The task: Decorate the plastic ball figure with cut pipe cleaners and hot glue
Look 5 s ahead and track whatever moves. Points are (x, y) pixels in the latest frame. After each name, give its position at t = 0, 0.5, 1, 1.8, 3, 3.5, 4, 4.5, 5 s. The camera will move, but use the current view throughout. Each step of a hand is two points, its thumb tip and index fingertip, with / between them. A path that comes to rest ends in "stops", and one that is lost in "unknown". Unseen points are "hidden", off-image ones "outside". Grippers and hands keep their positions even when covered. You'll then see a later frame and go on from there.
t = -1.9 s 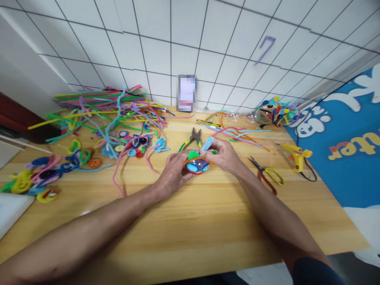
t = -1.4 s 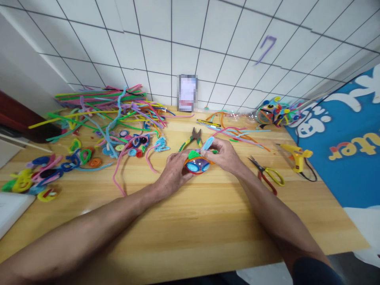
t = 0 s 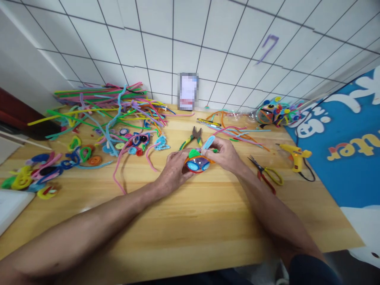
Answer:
left hand: (194, 170)/(196, 154) (194, 169)/(197, 155) (193, 169)/(195, 154) (193, 169)/(194, 155) (193, 169)/(195, 155) (193, 169)/(195, 155) (194, 169)/(195, 155) (194, 170)/(196, 154) (197, 177)/(194, 148)
right hand: (200, 152)/(203, 151) (200, 152)/(203, 151) (200, 151)/(203, 151) (214, 138)/(216, 142) (202, 147)/(206, 150) stops

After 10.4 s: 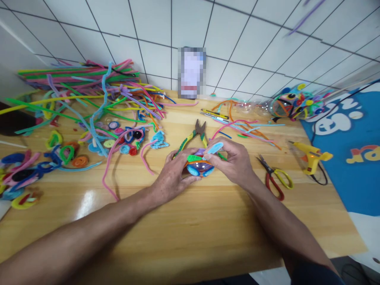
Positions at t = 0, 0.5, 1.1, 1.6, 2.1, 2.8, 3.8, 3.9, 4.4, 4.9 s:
light blue pipe cleaner loop: (215, 148) (212, 150) (210, 147) (205, 143) (216, 152) (207, 148) (204, 147) (205, 146) (210, 153) (208, 147)
right hand: (204, 154)/(206, 156) (210, 154)/(209, 150) (240, 139)/(237, 131) (235, 158)/(236, 143) (216, 143)/(214, 136) (238, 160)/(236, 171) (238, 164)/(235, 167) (237, 162)/(236, 161) (215, 149)/(213, 147) (225, 144)/(224, 150)

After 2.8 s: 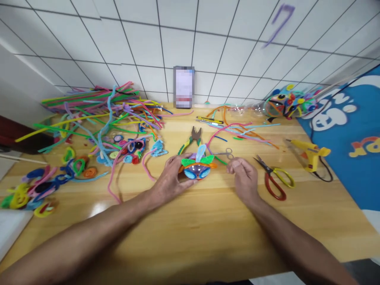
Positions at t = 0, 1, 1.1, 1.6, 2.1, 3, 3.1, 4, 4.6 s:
left hand: (195, 179)/(193, 158) (196, 178)/(192, 160) (196, 178)/(192, 161) (196, 179)/(193, 159) (196, 179)/(195, 159) (195, 178)/(193, 160) (194, 178)/(193, 160) (195, 179)/(193, 158) (169, 144)/(176, 141)
right hand: (232, 161)/(231, 172) (230, 165)/(228, 168) (227, 163)/(226, 162) (205, 152)/(202, 150) (212, 147)/(212, 153) (300, 97)/(288, 113) (338, 80)/(317, 100) (207, 153)/(199, 146) (208, 127)/(198, 126)

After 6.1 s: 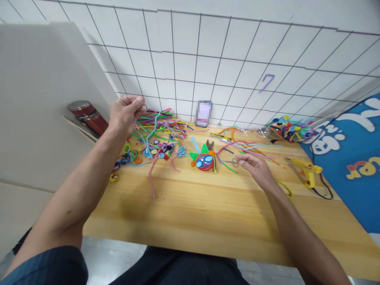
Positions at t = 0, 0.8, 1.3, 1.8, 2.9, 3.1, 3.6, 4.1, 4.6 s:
decorated plastic ball figure: (204, 161) (205, 161) (209, 168) (211, 167) (204, 155) (206, 155) stops
light blue pipe cleaner loop: (195, 145) (196, 145) (208, 155) (208, 156) (207, 140) (210, 140) stops
right hand: (238, 160)/(235, 158) (205, 163)/(210, 149) (209, 174)/(214, 161) (209, 174)/(215, 161) (205, 161)/(211, 155) (207, 162)/(213, 155) stops

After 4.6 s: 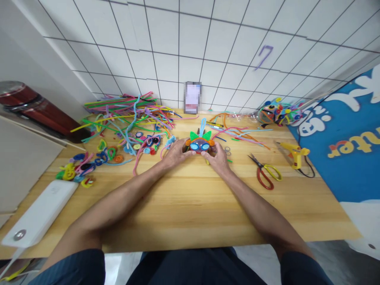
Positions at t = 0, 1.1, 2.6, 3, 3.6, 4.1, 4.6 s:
light blue pipe cleaner loop: (202, 127) (203, 128) (201, 129) (204, 132) (210, 137) (213, 139) (203, 133)
left hand: (196, 152)/(194, 141) (205, 122)/(205, 122) (197, 153)/(194, 131) (199, 157)/(197, 140) (199, 159)/(199, 141) (197, 157)/(197, 140) (200, 157)/(196, 140)
right hand: (202, 151)/(207, 145) (205, 126)/(204, 123) (207, 142)/(209, 133) (204, 146)/(206, 139) (198, 149)/(204, 140) (197, 149)/(206, 137) (204, 145)/(206, 135)

